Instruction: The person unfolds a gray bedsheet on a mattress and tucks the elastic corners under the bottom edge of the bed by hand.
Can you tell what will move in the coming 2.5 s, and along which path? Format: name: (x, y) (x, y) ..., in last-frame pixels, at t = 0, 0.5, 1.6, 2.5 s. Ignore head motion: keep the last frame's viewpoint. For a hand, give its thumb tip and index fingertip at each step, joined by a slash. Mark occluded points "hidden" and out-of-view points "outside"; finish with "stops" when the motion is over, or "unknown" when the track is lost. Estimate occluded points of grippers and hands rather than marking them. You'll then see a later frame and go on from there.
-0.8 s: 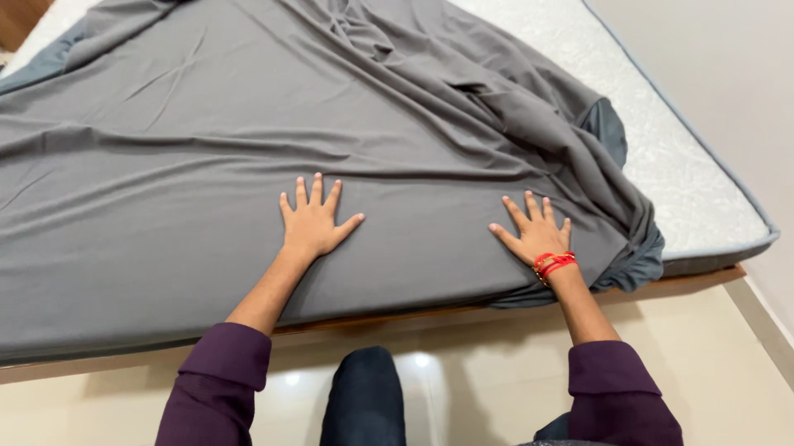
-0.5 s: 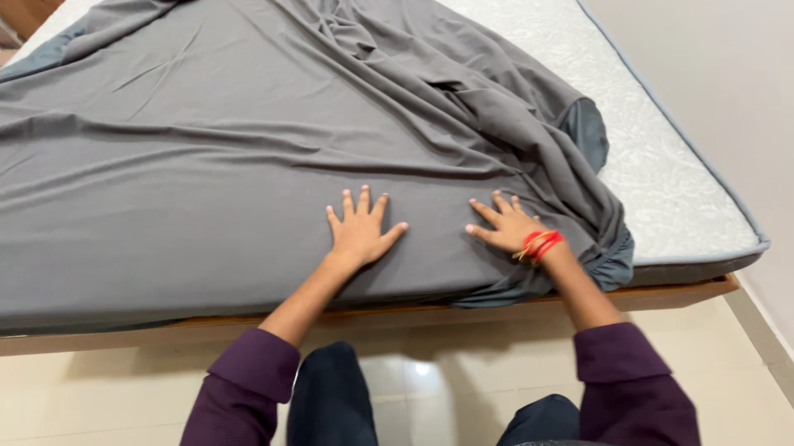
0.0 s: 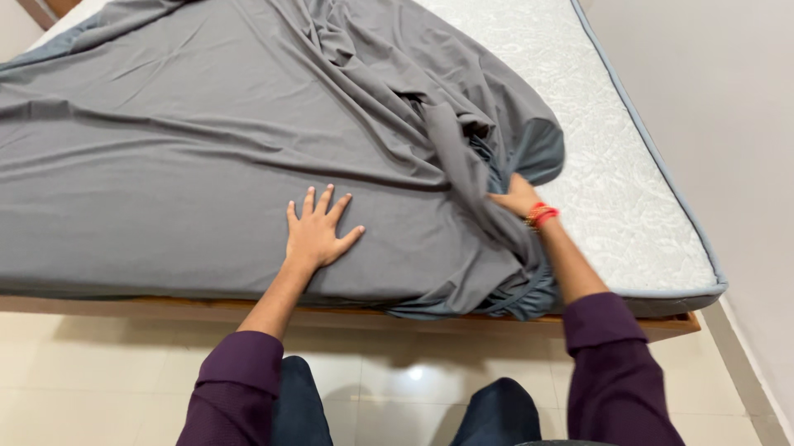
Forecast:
gray fitted bedsheet: (304, 151) (300, 155) (315, 167) (324, 171)
left hand: (362, 231)/(347, 194) (353, 233)/(339, 197) stops
right hand: (495, 192)/(513, 175) (574, 166)/(626, 131) (662, 276)/(662, 262) (583, 331)/(594, 329)

